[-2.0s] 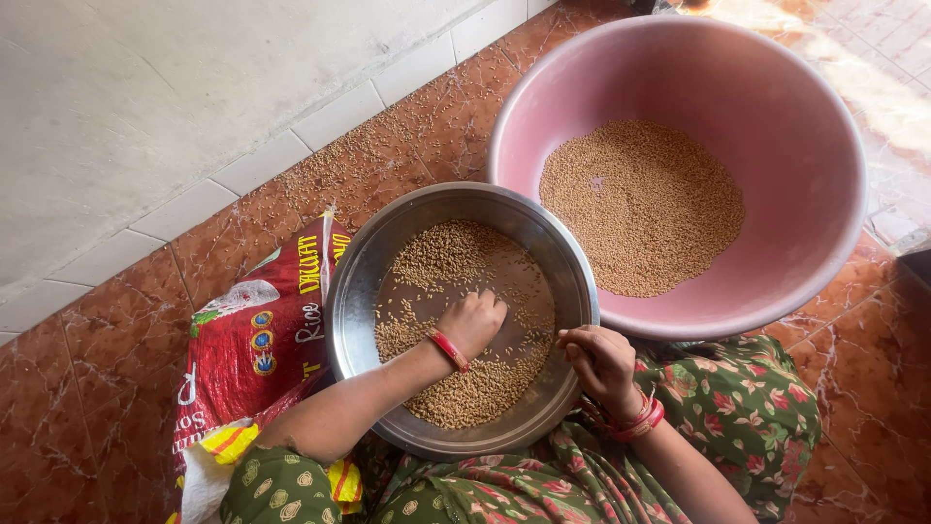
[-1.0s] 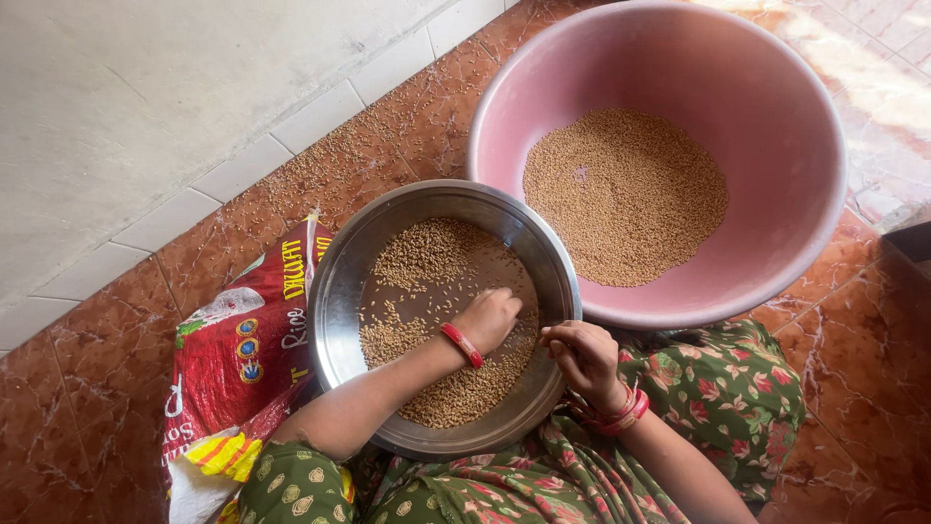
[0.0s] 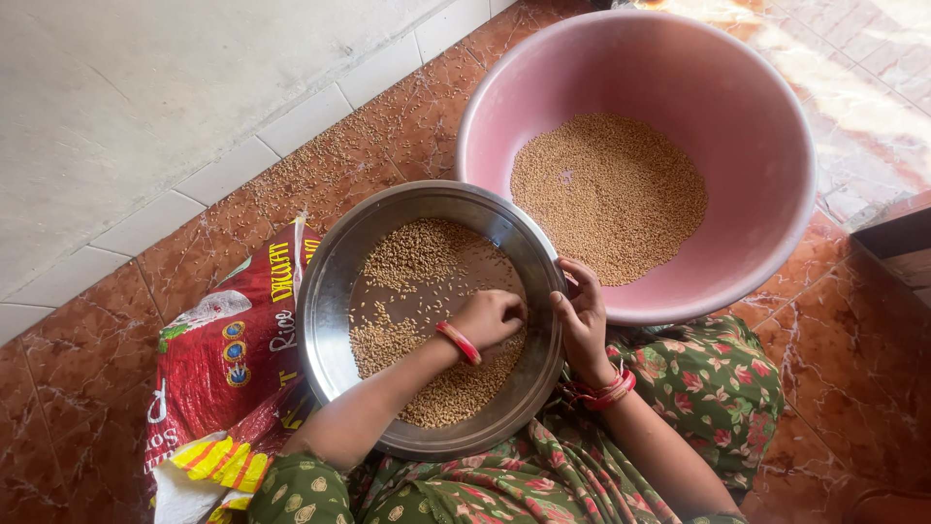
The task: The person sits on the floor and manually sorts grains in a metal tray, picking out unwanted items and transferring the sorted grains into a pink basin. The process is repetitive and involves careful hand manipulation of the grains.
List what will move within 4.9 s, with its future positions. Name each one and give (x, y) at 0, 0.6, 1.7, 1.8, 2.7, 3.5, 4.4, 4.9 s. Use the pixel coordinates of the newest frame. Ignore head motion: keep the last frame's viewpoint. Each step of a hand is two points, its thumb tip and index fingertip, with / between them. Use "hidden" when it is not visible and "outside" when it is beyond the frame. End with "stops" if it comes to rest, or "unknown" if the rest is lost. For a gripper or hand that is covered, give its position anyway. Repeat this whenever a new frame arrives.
left hand: (518, 320)/(519, 312) (501, 319)/(500, 321) (518, 330)/(514, 330) (516, 338)/(514, 331) (478, 399)/(487, 375) (392, 288)/(396, 285) (400, 282)/(395, 283) (403, 281)/(398, 280)
right hand: (554, 295)/(563, 262) (559, 298)/(563, 270) (558, 305)/(561, 278) (560, 305)/(562, 279) stops

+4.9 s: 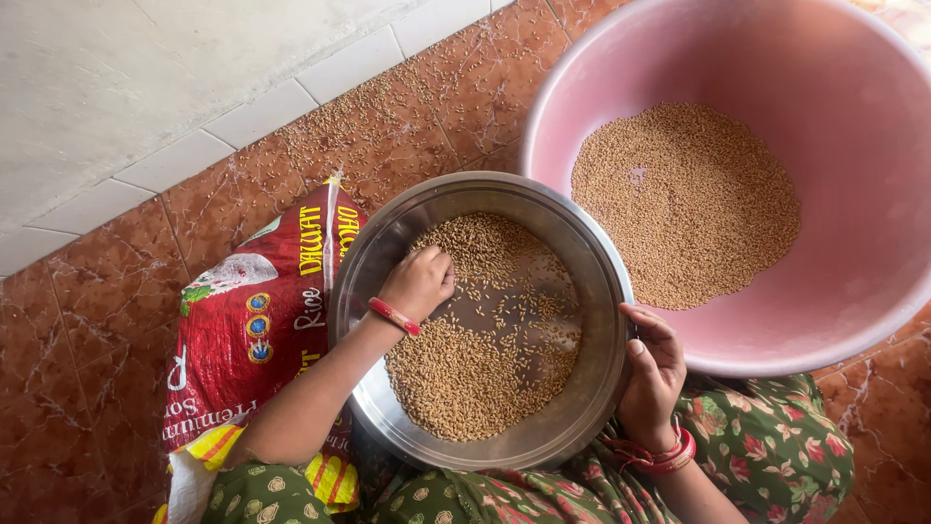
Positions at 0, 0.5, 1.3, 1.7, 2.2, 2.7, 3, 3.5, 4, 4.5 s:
left hand: (451, 273)/(446, 272) (458, 280)/(460, 279) (461, 279)/(468, 274) (466, 277)/(462, 276) (453, 287)/(451, 284) (424, 268)/(423, 271) (442, 283)/(440, 281) (437, 286)/(436, 282) (435, 281)/(426, 279) (446, 288)/(445, 286)
right hand: (634, 343)/(636, 315) (634, 343)/(637, 316) (631, 344)/(634, 319) (627, 344)/(632, 319) (611, 347)/(617, 318) stops

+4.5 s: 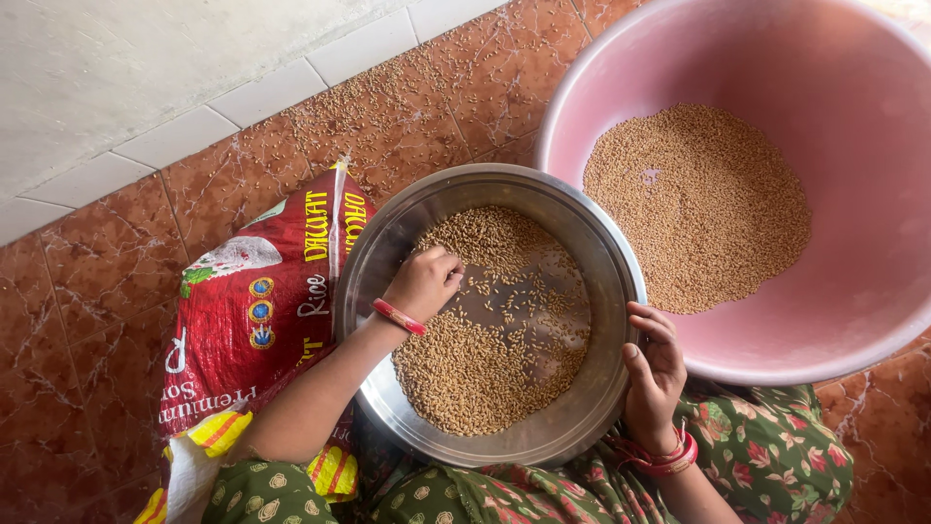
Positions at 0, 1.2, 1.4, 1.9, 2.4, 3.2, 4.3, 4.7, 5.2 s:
left hand: (458, 275)/(457, 272) (484, 283)/(483, 281) (487, 286)/(482, 283) (489, 284)/(489, 281) (396, 172)/(366, 127) (522, 311)/(516, 315) (522, 318)/(517, 319) (518, 313)/(515, 309) (530, 316)/(524, 318)

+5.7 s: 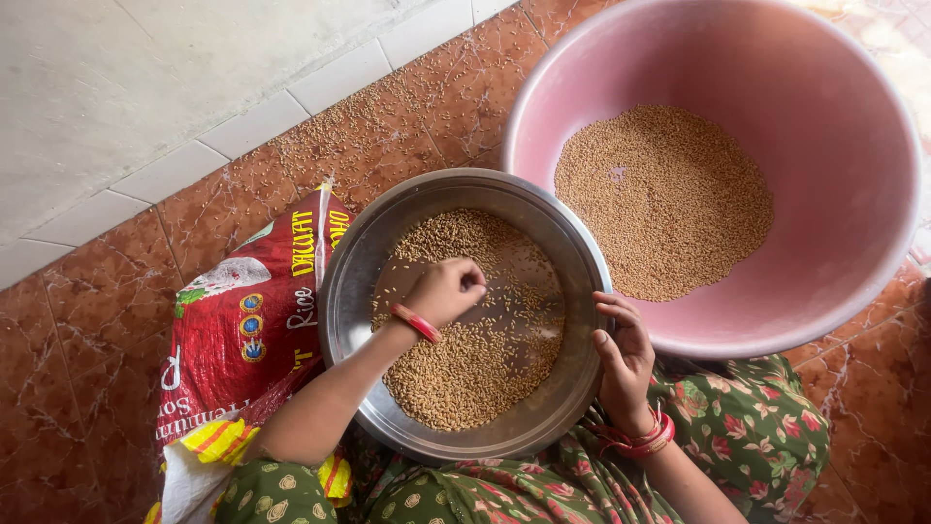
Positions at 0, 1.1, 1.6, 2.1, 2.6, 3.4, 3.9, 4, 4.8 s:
left hand: (480, 289)/(477, 287) (429, 198)/(410, 158) (520, 255)/(516, 249) (469, 160)/(459, 138) (522, 384)/(539, 352) (358, 297)/(360, 284) (446, 369)/(436, 336) (462, 376)/(462, 347) (483, 327)/(489, 315)
right hand: (597, 333)/(600, 308) (596, 332)/(600, 307) (599, 330)/(600, 303) (600, 330)/(601, 304) (601, 334)/(600, 305) (597, 335)/(598, 309) outside/(533, 490) outside outside

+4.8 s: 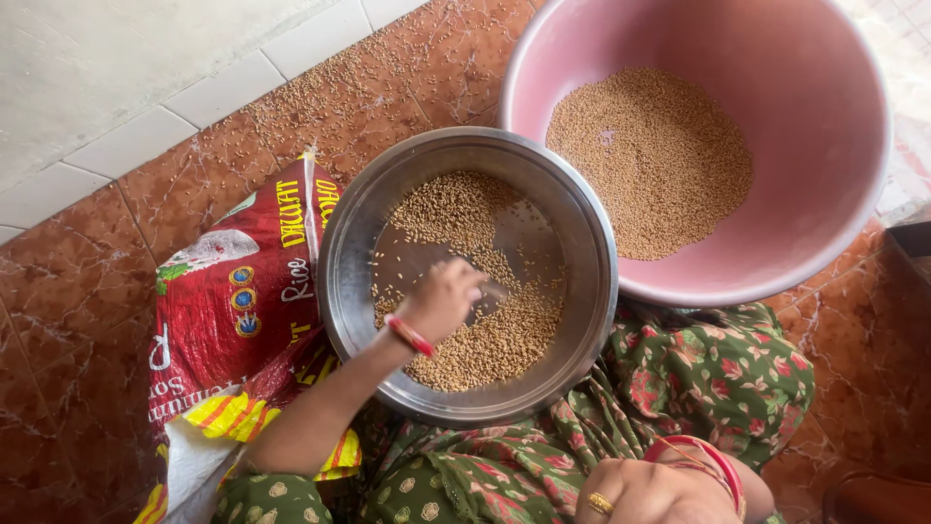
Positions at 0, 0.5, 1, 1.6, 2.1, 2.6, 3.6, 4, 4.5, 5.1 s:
left hand: (478, 292)/(482, 280) (454, 239)/(458, 236) (460, 248)/(454, 253) (447, 250)/(448, 245) (435, 238)/(433, 237) (433, 229)/(430, 227) (435, 236)/(432, 234) (439, 236)/(435, 235) stops
right hand: outside outside/(685, 501) (571, 311)/(563, 302) (487, 273)/(470, 259) (479, 264)/(472, 260) (491, 264)/(495, 265) (515, 273)/(511, 266) (516, 254)/(509, 243) (518, 308)/(508, 290) (527, 305)/(520, 302)

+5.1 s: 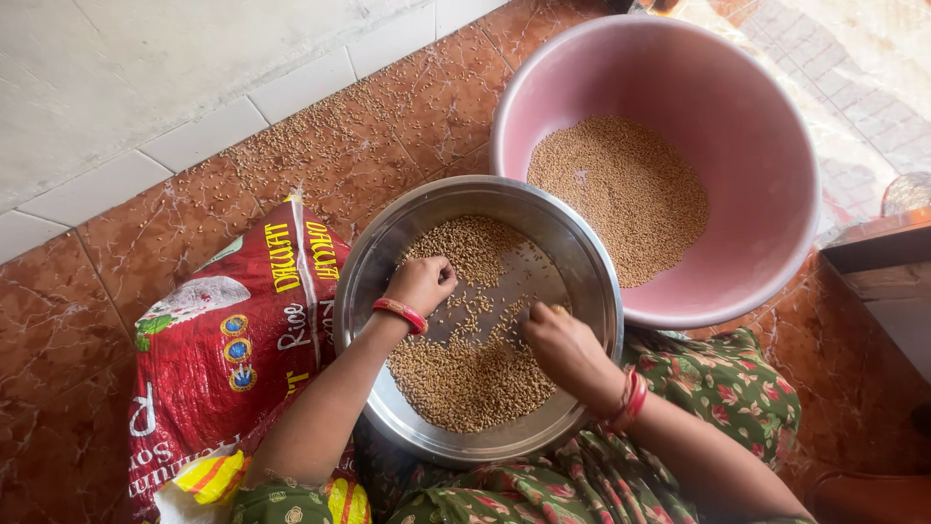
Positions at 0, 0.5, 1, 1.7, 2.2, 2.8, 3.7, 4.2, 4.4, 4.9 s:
left hand: (454, 277)/(449, 277) (455, 277)/(450, 279) (456, 277)/(450, 279) (446, 300)/(447, 298) (421, 335)/(421, 338) (410, 323)/(408, 327) (461, 337)/(465, 343) (381, 289)/(380, 276) (385, 307)/(387, 309) (384, 310)/(381, 311)
right hand: (541, 337)/(534, 333) (509, 318)/(501, 312) (483, 346)/(473, 342) (519, 313)/(522, 305) (521, 311)/(521, 309) (522, 313)/(520, 310) (487, 342)/(478, 333) (590, 293)/(596, 257) (586, 296)/(602, 254) (584, 285)/(602, 248)

